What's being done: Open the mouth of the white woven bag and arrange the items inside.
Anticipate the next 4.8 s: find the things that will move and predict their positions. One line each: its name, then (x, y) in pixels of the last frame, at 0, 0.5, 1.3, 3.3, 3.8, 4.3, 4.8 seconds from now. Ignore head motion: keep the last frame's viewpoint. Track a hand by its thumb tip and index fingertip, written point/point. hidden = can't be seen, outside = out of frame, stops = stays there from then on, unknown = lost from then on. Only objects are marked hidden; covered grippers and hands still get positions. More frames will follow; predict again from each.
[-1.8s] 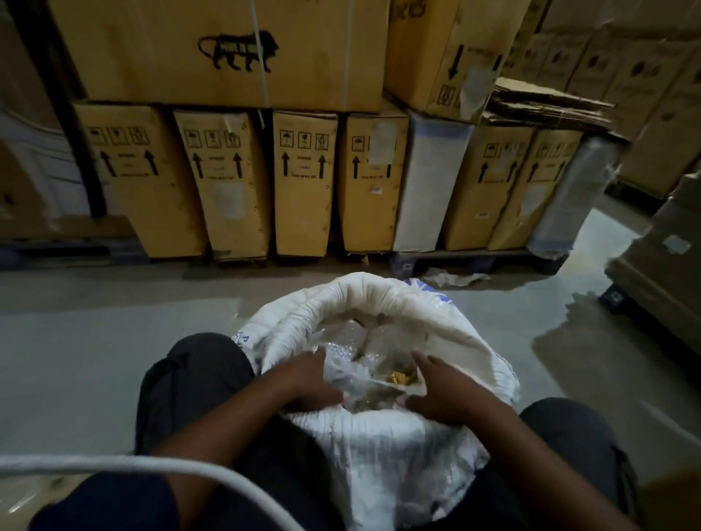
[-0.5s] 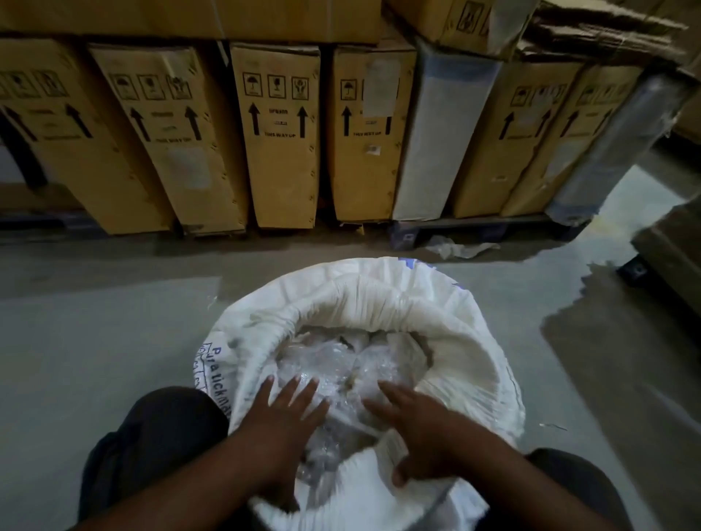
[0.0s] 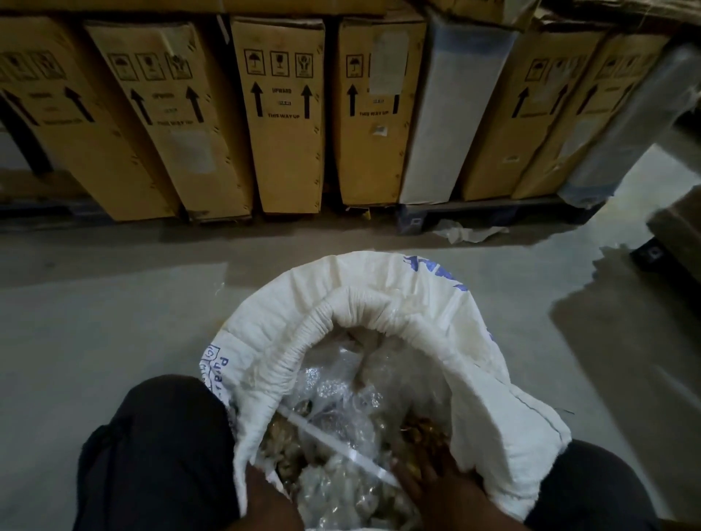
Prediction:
bunch of clear plastic wrapping: hidden hidden (358, 373) hidden (341, 401) stops

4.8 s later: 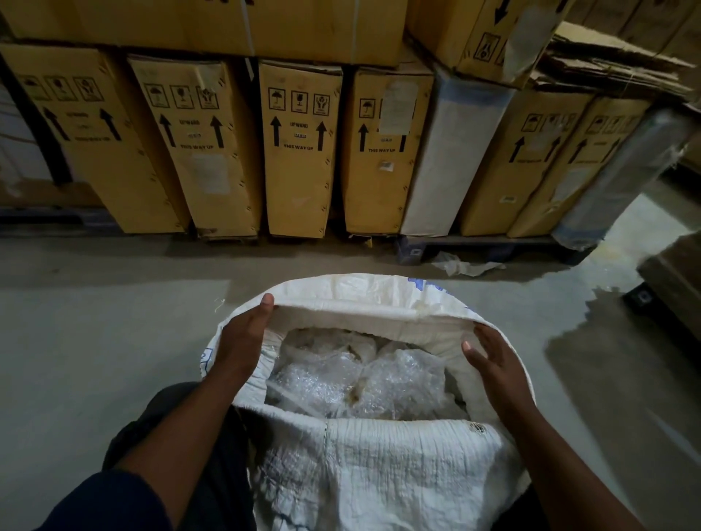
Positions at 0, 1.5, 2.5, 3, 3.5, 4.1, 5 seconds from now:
white woven bag: (370, 407) (372, 409) (379, 404) (375, 391) (377, 388) (375, 381) (362, 371)
bunch of clear plastic wrapping: (361, 381) (359, 400) (372, 388) (383, 381) (376, 381) (365, 374) (365, 374)
left hand: (266, 292)/(279, 303) (335, 454)/(321, 446) (296, 433)/(303, 367) (347, 387)/(347, 355) (326, 392)/(325, 390) (357, 379)/(350, 318) (351, 354)/(328, 289)
right hand: (465, 346)/(474, 325) (389, 459)/(403, 395) (439, 405)/(466, 329) (399, 415)/(399, 403) (404, 427)/(392, 436) (405, 402)/(394, 329) (388, 345)/(413, 293)

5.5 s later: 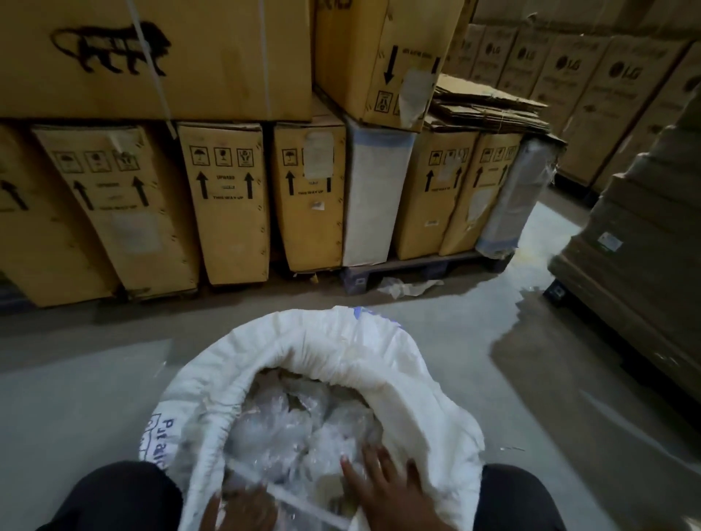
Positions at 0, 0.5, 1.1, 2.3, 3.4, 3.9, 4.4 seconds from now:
white woven bag: (310, 419) (313, 432) (312, 432) (308, 418) (311, 392) (321, 434) (326, 453)
bunch of clear plastic wrapping: (300, 427) (299, 445) (301, 443) (301, 443) (301, 443) (301, 443) (307, 449)

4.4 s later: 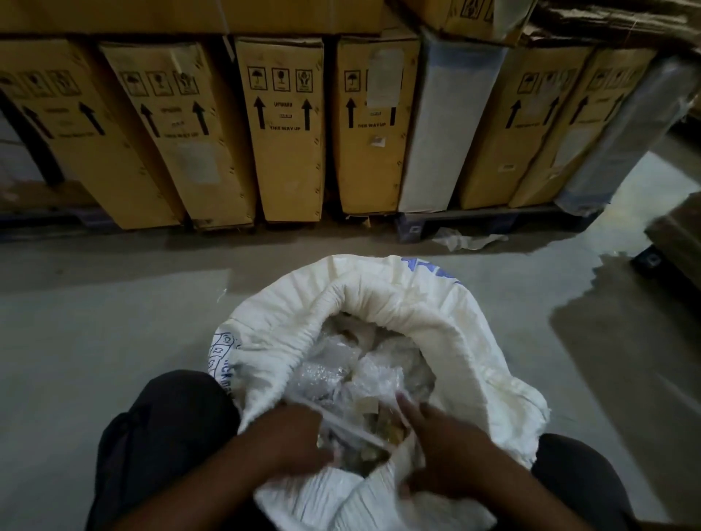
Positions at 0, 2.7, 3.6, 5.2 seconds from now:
white woven bag: (372, 394) (368, 385) (373, 378) (364, 360)
bunch of clear plastic wrapping: (356, 389) (348, 395) (347, 362) (347, 362)
left hand: (340, 457)/(318, 432) (339, 470)/(321, 453) (301, 344)/(265, 288) (340, 396)/(321, 324)
right hand: (401, 475)/(396, 383) (382, 437)/(392, 361) (433, 359)/(469, 299) (352, 374)/(381, 299)

